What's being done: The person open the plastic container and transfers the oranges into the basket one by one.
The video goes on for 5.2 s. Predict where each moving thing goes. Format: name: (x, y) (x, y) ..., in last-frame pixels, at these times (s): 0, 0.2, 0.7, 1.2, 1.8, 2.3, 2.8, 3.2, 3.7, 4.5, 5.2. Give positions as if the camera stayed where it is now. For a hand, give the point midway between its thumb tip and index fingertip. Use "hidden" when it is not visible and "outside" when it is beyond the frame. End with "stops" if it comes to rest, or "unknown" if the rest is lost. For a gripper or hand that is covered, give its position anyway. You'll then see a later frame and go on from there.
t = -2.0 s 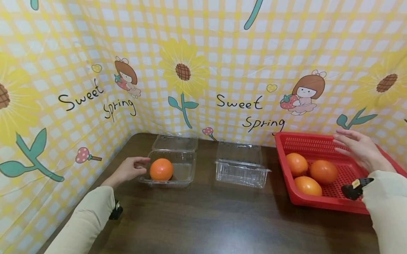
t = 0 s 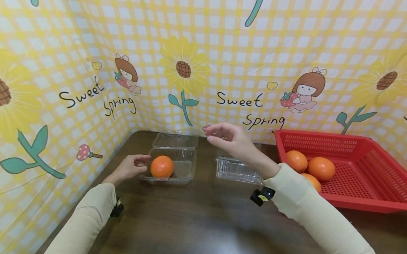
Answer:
right hand: (200, 136) (190, 137) (166, 151) (161, 155) (158, 156) (160, 158) (158, 162) (157, 163) (156, 164) (158, 162) (159, 158)

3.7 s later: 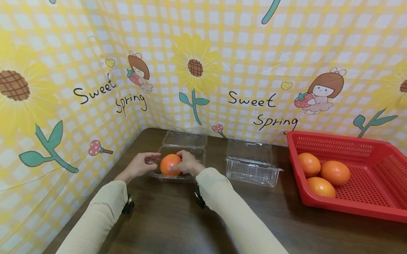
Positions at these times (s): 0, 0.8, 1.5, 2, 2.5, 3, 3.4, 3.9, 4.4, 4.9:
orange: (171, 165) (172, 164) (173, 161) (174, 158) (171, 156) (175, 154) (180, 152) (188, 150) (207, 145) (233, 133)
right hand: (167, 162) (168, 160) (169, 157) (169, 154) (168, 153) (172, 150) (178, 148) (185, 146) (204, 141) (232, 131)

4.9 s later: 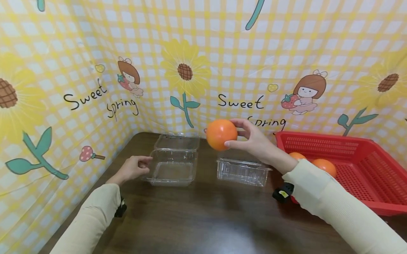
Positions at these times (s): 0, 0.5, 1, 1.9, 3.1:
orange: (221, 135) (247, 136) (267, 138) (314, 137) (346, 137)
right hand: (220, 132) (245, 132) (266, 135) (312, 133) (343, 133)

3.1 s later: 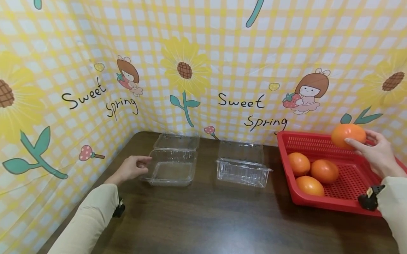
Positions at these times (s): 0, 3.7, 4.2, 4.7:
orange: (348, 137) hidden (319, 161) (319, 161)

